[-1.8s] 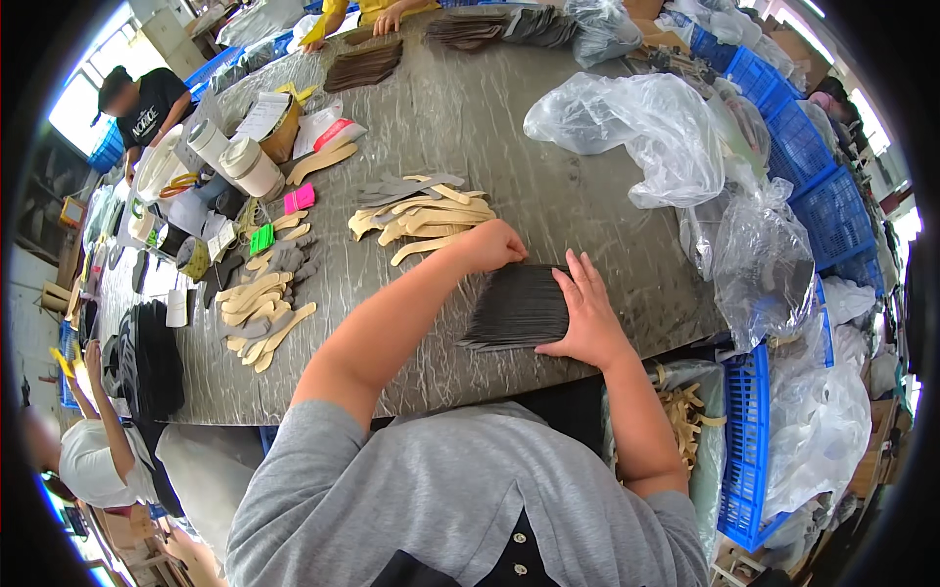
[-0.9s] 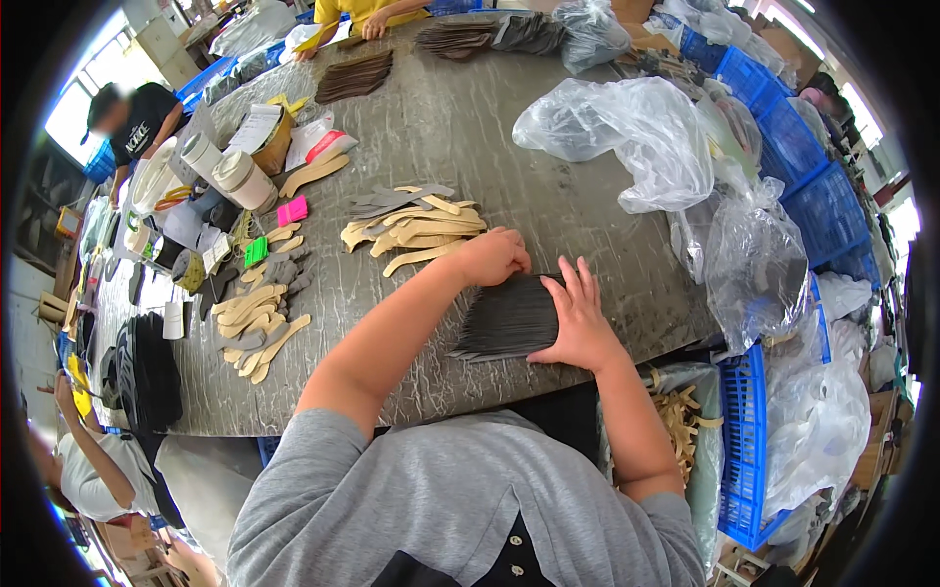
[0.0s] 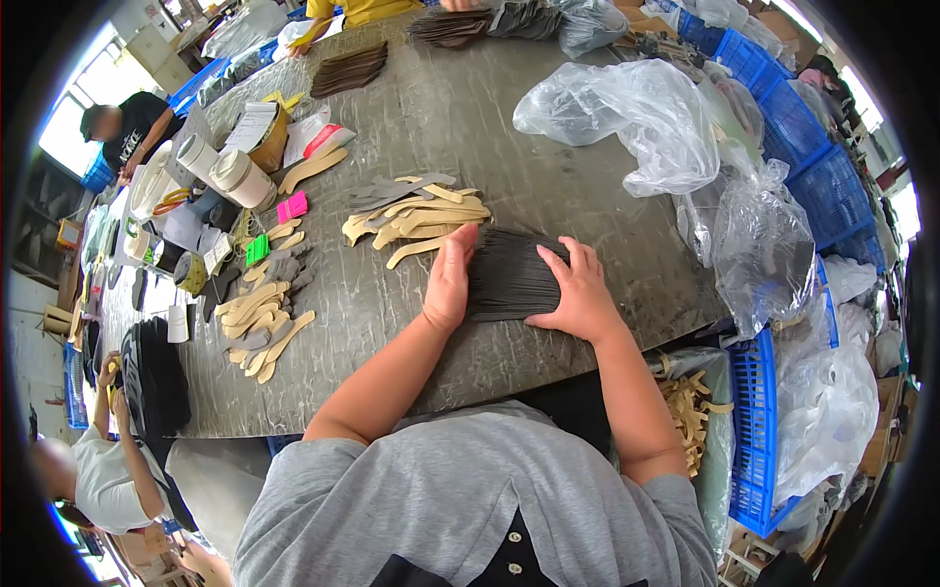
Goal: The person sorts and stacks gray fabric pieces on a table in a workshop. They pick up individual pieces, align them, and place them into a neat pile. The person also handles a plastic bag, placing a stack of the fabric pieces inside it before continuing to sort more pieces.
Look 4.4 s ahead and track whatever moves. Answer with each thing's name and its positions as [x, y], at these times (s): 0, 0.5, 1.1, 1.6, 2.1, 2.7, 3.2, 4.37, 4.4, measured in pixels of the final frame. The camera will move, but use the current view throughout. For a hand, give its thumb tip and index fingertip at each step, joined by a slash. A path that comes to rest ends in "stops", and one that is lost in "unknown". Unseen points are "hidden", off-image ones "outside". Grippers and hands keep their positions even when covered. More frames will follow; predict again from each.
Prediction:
stack of dark gray fabric pieces: [513, 276] [531, 286] [535, 291] [524, 283] [561, 263] [516, 263] [525, 277] [553, 272] [561, 268]
left hand: [459, 241]/[474, 223] [532, 319]/[535, 240] [520, 331]/[540, 244] [506, 309]/[516, 233] [271, 229]/[268, 227] [266, 205]/[266, 208] [266, 209]/[266, 212] [466, 353]/[460, 322] [463, 328]/[456, 304]
right hand: [534, 320]/[543, 248] [535, 326]/[552, 248] [541, 330]/[554, 244] [550, 322]/[546, 244] [570, 315]/[544, 252] [565, 307]/[481, 246] [560, 326]/[497, 255] [551, 318]/[558, 245] [561, 326]/[552, 254]

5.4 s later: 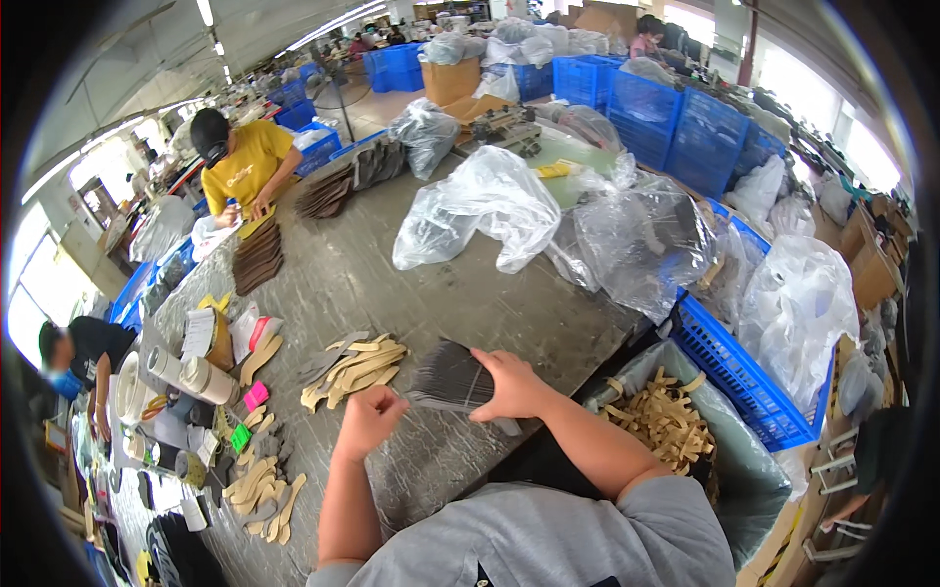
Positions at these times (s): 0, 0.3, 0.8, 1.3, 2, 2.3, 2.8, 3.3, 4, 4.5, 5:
stack of dark gray fabric pieces: [455, 382] [463, 372] [536, 250] [533, 228] [486, 411] [539, 391] [562, 350] [512, 305] hidden hidden hidden
translucent white plastic bag: [485, 203] [485, 203] [485, 203] [485, 203] [473, 279] [470, 287] [445, 298] [462, 313] [473, 329] [439, 272] [524, 269]
white rubber band: [448, 399] [462, 386] hidden hidden [484, 425] [538, 399] [558, 362] hidden hidden hidden hidden
left hand: [407, 405]/[400, 405] [422, 415]/[416, 417] [424, 418]/[420, 411] [400, 418]/[399, 416] [479, 338]/[453, 293] [438, 309]/[444, 302] [422, 227]/[430, 220] [478, 330]/[493, 323] [476, 416]/[501, 358] [435, 277]/[411, 227] [549, 221]/[545, 198]
right hand: [474, 419]/[475, 350] [474, 407]/[486, 342] [532, 272]/[533, 242] [528, 249]/[544, 219] [518, 432]/[467, 421] [573, 410]/[520, 391] [593, 367]/[538, 350] [518, 279]/[475, 275] [527, 365]/[533, 321] [445, 248]/[436, 226] [478, 311]/[495, 269]

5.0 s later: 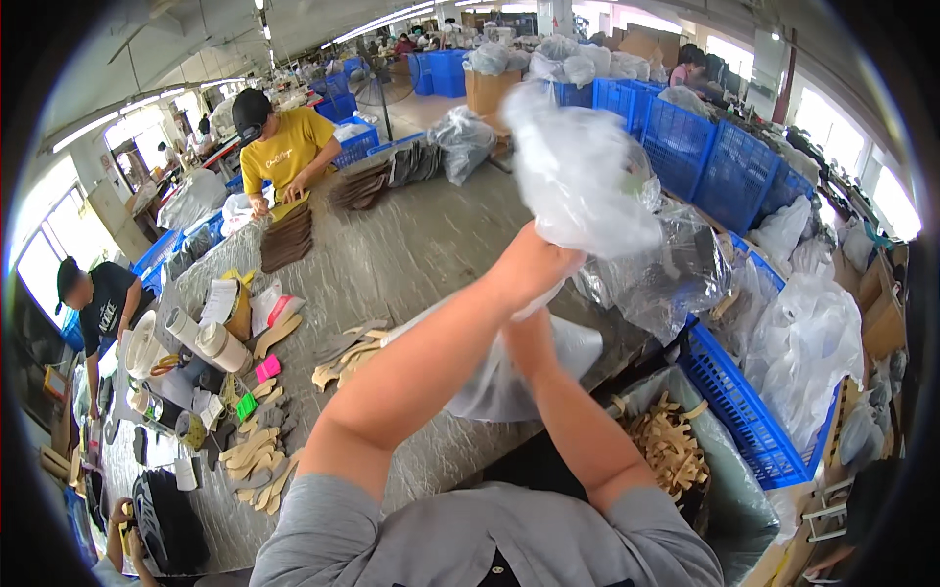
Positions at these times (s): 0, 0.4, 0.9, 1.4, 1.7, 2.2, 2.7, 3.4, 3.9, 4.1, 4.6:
translucent white plastic bag: [543, 279] [491, 263] [367, 337] [406, 282] [387, 312] [311, 325] [420, 345] [549, 382] [560, 268] [546, 266] [434, 375]
clear plastic bag of dark pieces: [668, 271] [668, 271] [667, 251] [618, 294] [534, 354] [521, 328] [522, 336] stops
left hand: [570, 231]/[569, 210] [515, 335]/[517, 292] [470, 364]/[478, 339] [508, 305]/[506, 285] [479, 297]/[479, 286] [437, 326]/[443, 309] [469, 366]/[468, 309] [433, 393]/[427, 389] [443, 318]/[445, 298] [422, 286]/[425, 275] [438, 331]/[441, 314]
right hand: [495, 309]/[515, 272] [478, 296]/[477, 270] [681, 279]/[682, 273] [576, 181]/[572, 175] [529, 299]/[559, 219] [539, 307]/[539, 277] [426, 333]/[432, 338] [500, 300]/[481, 294] [570, 240]/[538, 224] [508, 251]/[489, 263] [445, 366]/[450, 365]

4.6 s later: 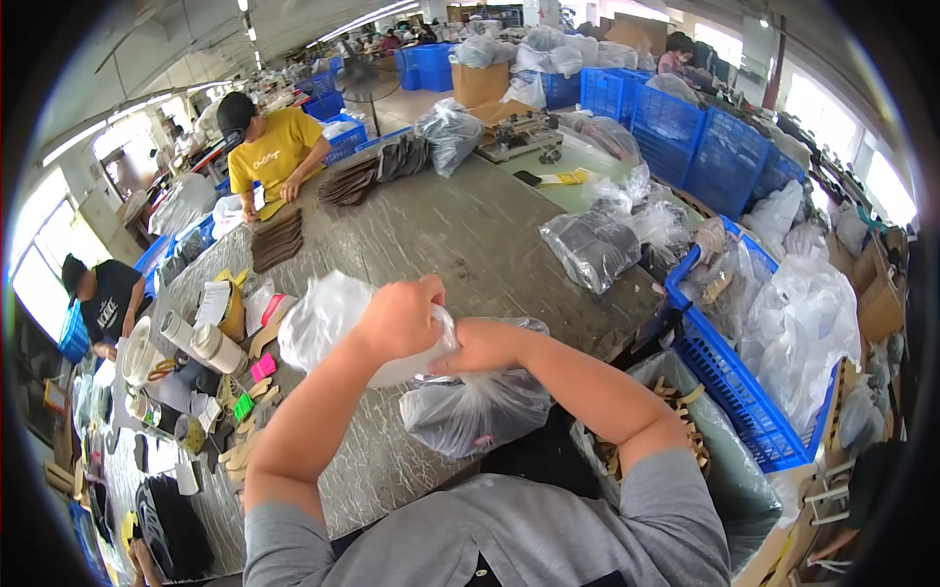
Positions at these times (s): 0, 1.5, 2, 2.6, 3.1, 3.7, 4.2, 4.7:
translucent white plastic bag: [426, 367] [464, 401] [454, 387] [471, 371] [435, 352] [451, 325] [644, 317] [823, 359]
clear plastic bag of dark pieces: [514, 345] [514, 345] [514, 345] [514, 345] [514, 345] [514, 345] [673, 316] [794, 320]
large white plastic sack: [801, 335] [801, 335] [801, 335] [801, 335] [801, 335] [789, 368] [797, 368] [797, 368]
left hand: [427, 322]/[429, 305] [462, 340]/[462, 338] [431, 319]/[429, 321] [441, 370]/[452, 343] [413, 331]/[408, 309] [433, 305]/[424, 281] [651, 305]/[652, 259] [711, 430]/[741, 417]
right hand: [435, 357]/[441, 356] [467, 377]/[452, 356] [486, 407]/[483, 397] [812, 328]/[845, 321] [851, 424]/[855, 423] [744, 518]/[744, 512] [672, 387]/[686, 344] [830, 396]/[830, 373]

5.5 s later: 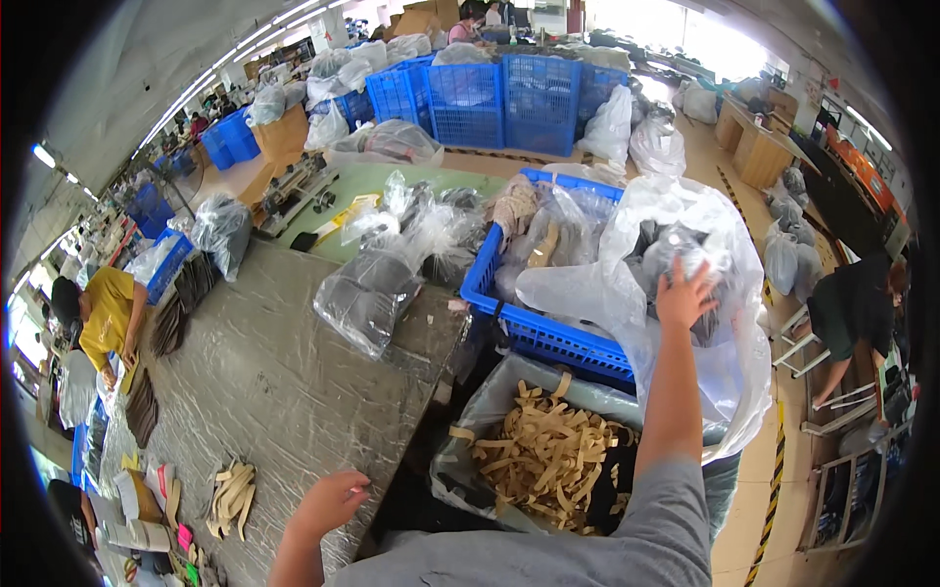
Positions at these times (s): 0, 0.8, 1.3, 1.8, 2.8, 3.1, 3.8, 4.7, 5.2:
clear plastic bag for gray bundles: [367, 298] [367, 298] [367, 298] [346, 327] [299, 490] [298, 403] [275, 388] [238, 385] [436, 222]
large white plastic sack: [676, 301] [700, 275] [660, 273] stops
left hand: [364, 495]/[364, 482] [355, 491]/[355, 477] outside outside [283, 469]/[288, 452] [245, 424]/[231, 405] [272, 467]/[270, 462] [212, 403]/[189, 377] [359, 492]/[355, 474]
right hand: [666, 277]/[686, 252] [813, 263]/[804, 251] [549, 254]/[562, 235] [371, 355]/[389, 334] [336, 453]/[323, 437] [307, 354]/[309, 323] [349, 412]/[356, 415] [232, 384]/[241, 345] [447, 263]/[450, 248]

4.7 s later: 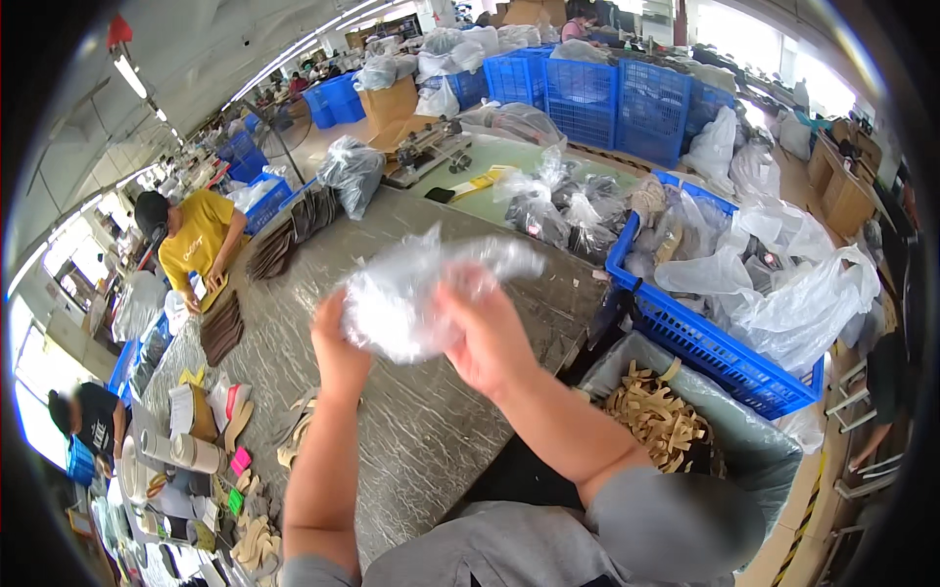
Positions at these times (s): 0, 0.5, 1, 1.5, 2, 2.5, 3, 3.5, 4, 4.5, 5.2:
clear plastic bag for gray bundles: [419, 293] [600, 200] [538, 198] hidden hidden hidden hidden hidden hidden hidden hidden
bundle of gray fabric pieces: hidden [417, 274] [417, 274] [422, 316] [388, 490] [382, 476] [378, 477] [375, 479] [389, 490] [387, 490] [388, 500]
white rubber band: hidden [412, 261] [412, 261] [425, 309] [395, 479] [394, 475] [394, 480] [393, 477] [385, 489] [261, 466] hidden
left hand: [377, 308]/[358, 276] [485, 433]/[485, 414] [461, 447]/[460, 445] [430, 440]/[409, 411] [357, 473]/[350, 462] [400, 481]/[397, 482] [393, 485]/[391, 484] [401, 484]/[398, 480] [377, 497]/[383, 498] [265, 480]/[262, 474] [362, 467]/[365, 463]
right hand: [439, 283]/[443, 252] [603, 239]/[609, 226] [545, 264]/[570, 239] [428, 372]/[455, 322] [433, 490]/[375, 464] [414, 493]/[378, 455] [416, 494]/[378, 463] [410, 487]/[376, 457] [432, 505]/[381, 461] [435, 497]/[378, 461] [430, 506]/[383, 479]

